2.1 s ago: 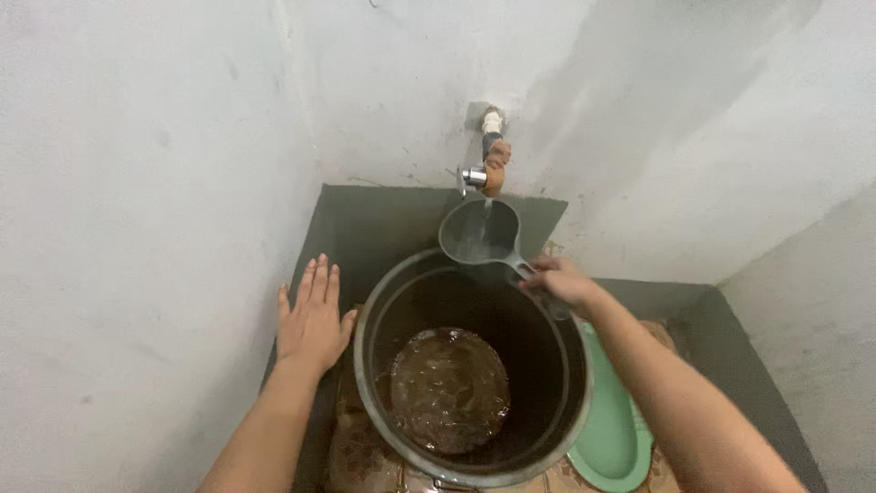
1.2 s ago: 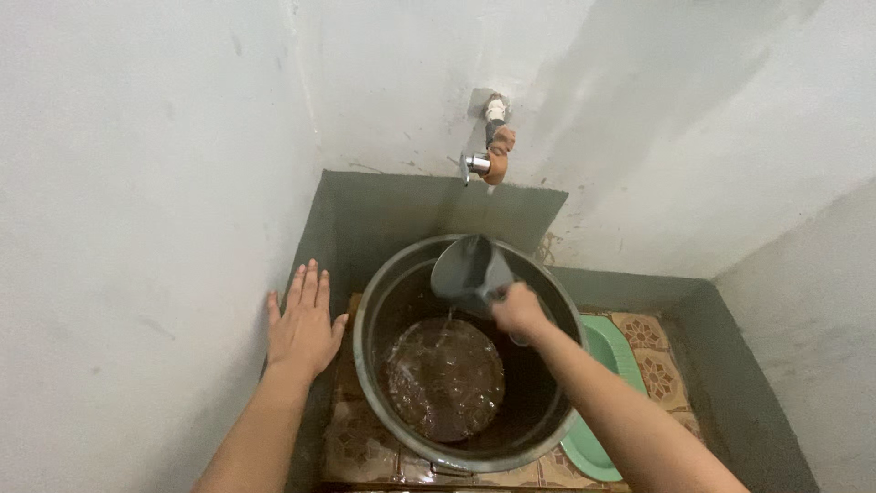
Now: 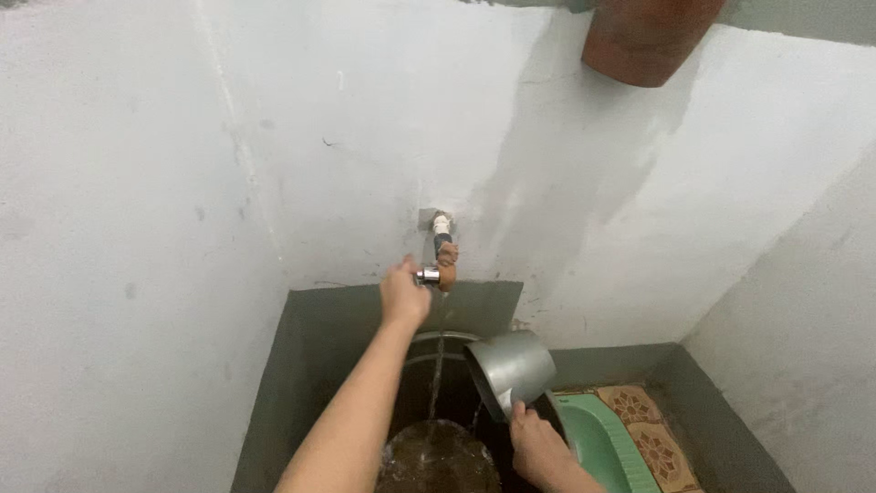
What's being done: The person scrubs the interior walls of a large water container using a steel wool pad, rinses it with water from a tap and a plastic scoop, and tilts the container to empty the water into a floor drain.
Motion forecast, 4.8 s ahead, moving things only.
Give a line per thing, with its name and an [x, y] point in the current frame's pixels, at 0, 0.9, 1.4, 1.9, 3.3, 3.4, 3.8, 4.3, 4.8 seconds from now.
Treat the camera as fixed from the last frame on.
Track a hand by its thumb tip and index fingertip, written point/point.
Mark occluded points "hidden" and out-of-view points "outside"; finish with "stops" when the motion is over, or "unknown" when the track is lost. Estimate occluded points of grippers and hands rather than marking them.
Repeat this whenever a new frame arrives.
gray plastic water scoop: [511, 371] [521, 342] outside outside outside outside hidden hidden outside
left hand: [429, 283]/[414, 260] [411, 362]/[395, 325] [697, 479]/[700, 417] outside outside outside outside outside outside
right hand: [528, 443]/[522, 415] [542, 414]/[538, 405] outside unknown

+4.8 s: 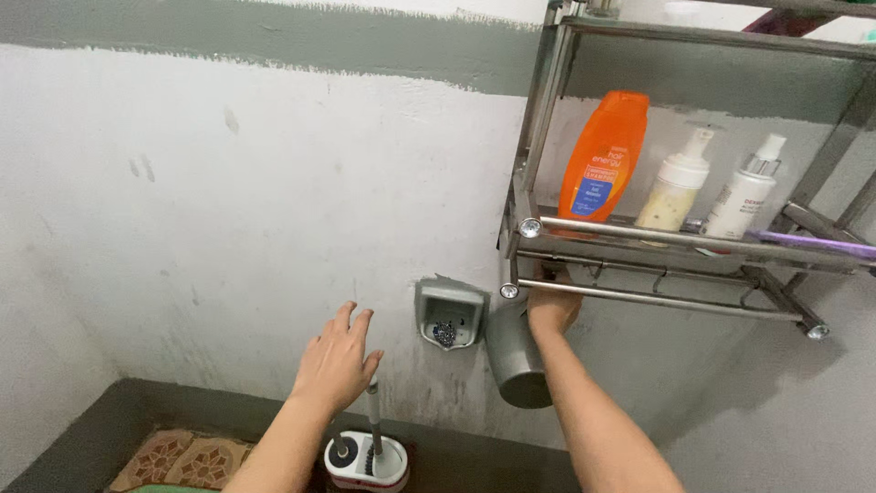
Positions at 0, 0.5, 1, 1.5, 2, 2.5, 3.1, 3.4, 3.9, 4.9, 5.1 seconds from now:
left hand: [377, 354]/[364, 311] [376, 361]/[362, 301] outside/[67, 479] unknown
right hand: [537, 262]/[551, 268] [517, 302]/[562, 284] [333, 441]/[352, 373] outside outside outside outside outside outside [184, 419]/[191, 406] [174, 419]/[178, 408]

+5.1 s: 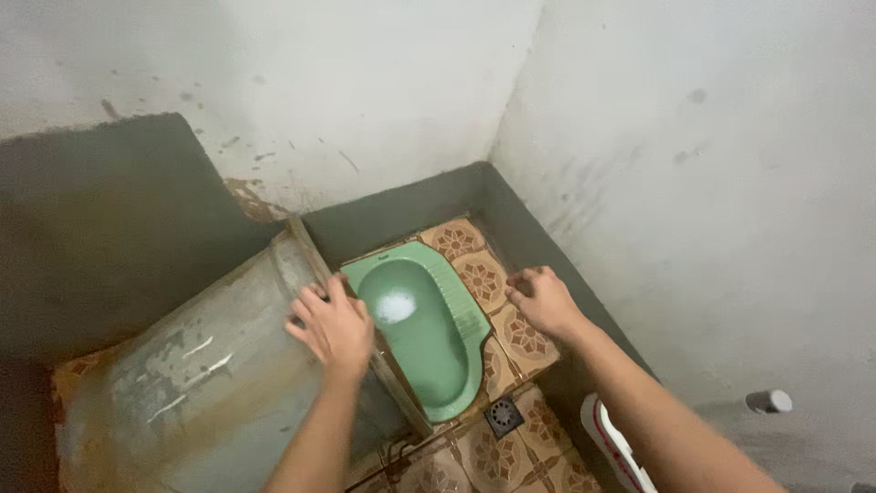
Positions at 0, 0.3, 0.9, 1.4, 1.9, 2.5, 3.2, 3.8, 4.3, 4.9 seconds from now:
large gray bucket: [233, 377] [246, 374] [288, 373] [270, 376] [288, 368] [316, 370] [344, 362] [333, 371] [234, 376] [131, 399]
left hand: [354, 303]/[337, 282] [368, 302]/[351, 281] [200, 390]/[161, 382] [163, 423]/[104, 432] [154, 418]/[95, 412] [191, 397]/[131, 367] [239, 378]/[171, 347] [208, 400]/[127, 401] [75, 416]/[55, 418] outside
right hand: [510, 293]/[514, 282] [505, 299]/[512, 281] [400, 354]/[384, 309] [413, 362]/[380, 305] [440, 364]/[407, 305] [452, 361]/[448, 302] [443, 325]/[488, 293] [446, 312]/[473, 323] [266, 288]/[284, 288] [199, 319]/[217, 314]

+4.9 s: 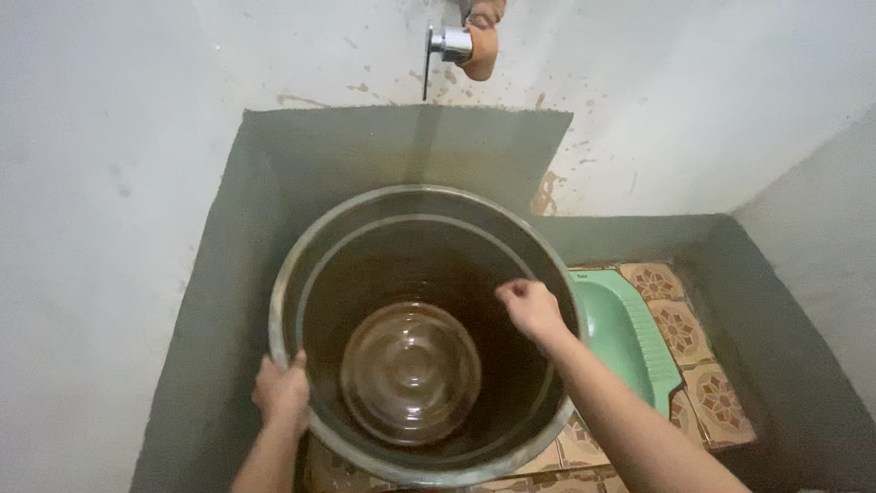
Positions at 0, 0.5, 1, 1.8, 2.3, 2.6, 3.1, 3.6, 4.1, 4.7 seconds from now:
large gray bucket: [427, 337] [434, 291] stops
left hand: [301, 360]/[281, 363] [346, 348]/[289, 310] [676, 412]/[672, 319] outside outside outside unknown
right hand: [499, 291]/[501, 290] [512, 337]/[538, 277] outside outside outside unknown

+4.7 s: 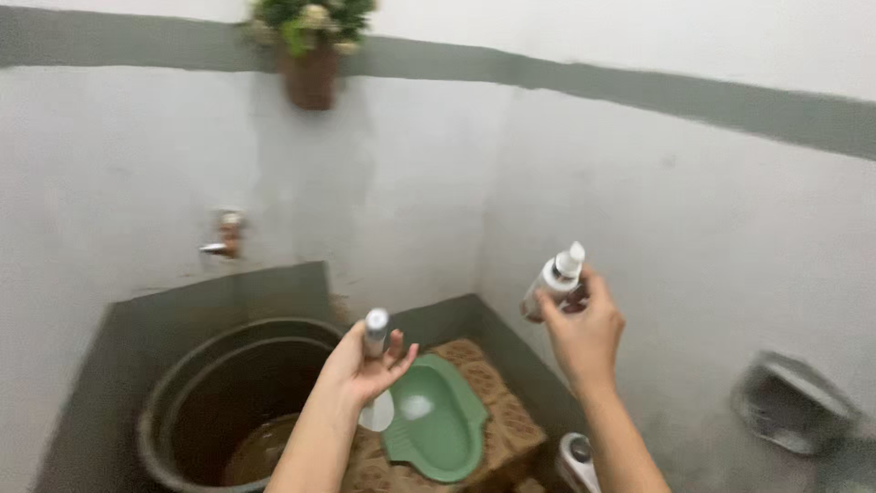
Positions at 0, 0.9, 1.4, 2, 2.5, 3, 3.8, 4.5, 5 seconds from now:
chrome tap handle: [205, 252] [205, 252] [212, 243] [220, 234] [208, 233] [214, 235] stops
long-handled white scrub brush: [375, 359] [162, 332] [172, 316] [177, 326] [177, 330] [184, 340] [196, 352] [195, 354] [184, 358]
white spray bottle with red base: [553, 283] [257, 272] [246, 256] [236, 266] [244, 258] [257, 266] [253, 280] [259, 280] [262, 292]
left hand: [370, 323]/[383, 329] [162, 336]/[172, 345] [173, 326]/[198, 334] [179, 337]/[198, 346] [179, 340]/[199, 347] [191, 353]/[213, 357] [204, 367]/[224, 369] [205, 370]/[222, 374] [195, 375]/[212, 376]
right hand: [541, 297]/[570, 273] [248, 285]/[236, 255] [228, 257]/[210, 238] [223, 270]/[215, 260] [235, 267]/[214, 243] [252, 276]/[228, 241] [248, 292]/[228, 241] [254, 290]/[231, 246] [249, 302]/[241, 258]

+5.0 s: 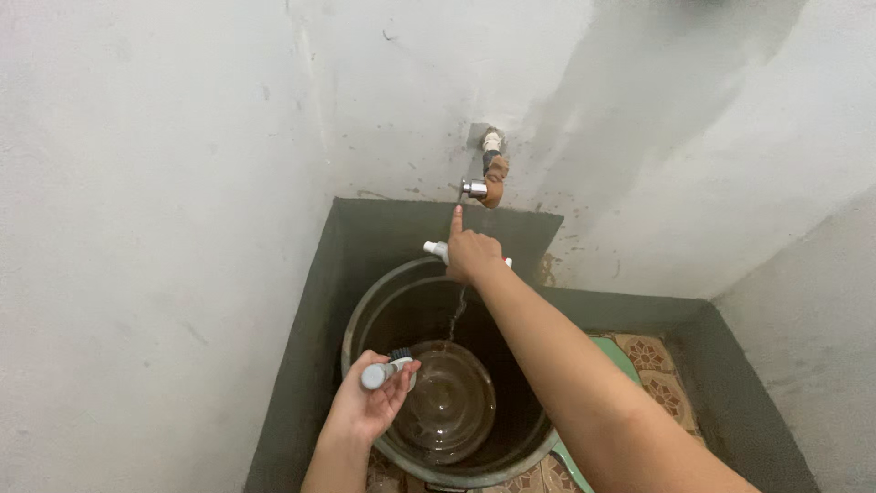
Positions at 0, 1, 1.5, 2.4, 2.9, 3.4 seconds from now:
long-handled white scrub brush: [387, 371] [592, 405] outside outside [427, 403] [405, 358]
white spray bottle with red base: [468, 257] outside hidden outside [610, 434] [553, 313]
left hand: [381, 357]/[396, 363] [596, 382]/[597, 399] outside outside [424, 470]/[423, 448] [367, 413]/[363, 432]
right hand: [454, 270]/[461, 206] outside unknown

